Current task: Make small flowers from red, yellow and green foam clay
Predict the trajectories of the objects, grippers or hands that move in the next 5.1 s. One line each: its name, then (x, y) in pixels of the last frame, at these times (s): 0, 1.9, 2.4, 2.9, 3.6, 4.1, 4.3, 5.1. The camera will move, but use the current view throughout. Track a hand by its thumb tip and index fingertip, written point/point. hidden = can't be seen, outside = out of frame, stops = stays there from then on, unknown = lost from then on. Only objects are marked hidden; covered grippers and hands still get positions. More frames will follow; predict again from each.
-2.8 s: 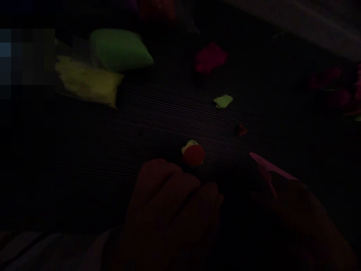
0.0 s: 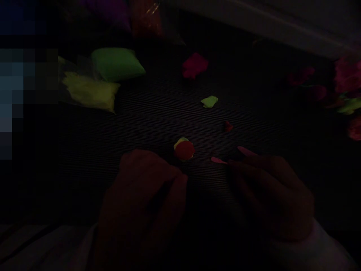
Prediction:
thin pink sculpting tool: (232, 165) (243, 161) (231, 166) (232, 165) (237, 166) (232, 167) (232, 167) (237, 155)
right hand: (236, 176)/(229, 166) (241, 171)/(239, 162) (234, 175)/(230, 166) (234, 173)/(230, 166) (241, 176)/(236, 166) (241, 178)/(232, 171) (238, 177)/(231, 174) (240, 167)/(238, 157)

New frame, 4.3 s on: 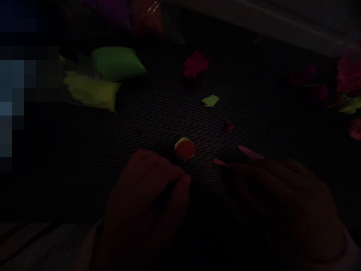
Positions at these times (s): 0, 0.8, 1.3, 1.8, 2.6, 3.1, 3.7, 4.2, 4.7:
thin pink sculpting tool: (232, 166) (238, 155) (228, 149) (228, 149) hidden hidden hidden hidden hidden
left hand: (177, 179)/(186, 187) (185, 175)/(186, 183) (183, 175)/(184, 182) (183, 176)/(185, 186) (174, 176)/(180, 175) (181, 161)/(180, 145) (178, 161)/(182, 154) (177, 167)/(182, 154) (180, 164)/(185, 158)
right hand: (239, 177)/(232, 174) (240, 166)/(239, 157) (219, 165)/(213, 160) (224, 166)/(218, 160) (222, 152)/(216, 155) (193, 153)/(190, 150) (195, 153)/(189, 148) (197, 151)/(190, 146) (192, 153)/(188, 148)

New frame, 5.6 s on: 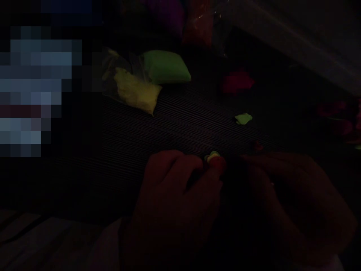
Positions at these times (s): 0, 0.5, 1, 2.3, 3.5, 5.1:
left hand: (213, 182)/(218, 167) (211, 184)/(216, 169) (211, 184)/(217, 170) (201, 178)/(208, 175) (171, 142)/(166, 134) (194, 162)/(195, 145)
right hand: (250, 173)/(240, 161) (231, 177)/(221, 159) (235, 176)/(223, 160) (255, 173)/(254, 166) (321, 182)/(319, 168) (355, 180)/outside

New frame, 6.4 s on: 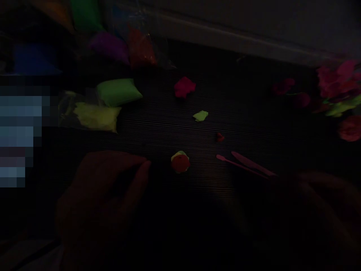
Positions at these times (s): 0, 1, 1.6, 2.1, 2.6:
left hand: (145, 165)/(143, 163) (178, 225)/(185, 221) unknown
right hand: (296, 190)/(287, 173) (233, 190)/(232, 184) unknown

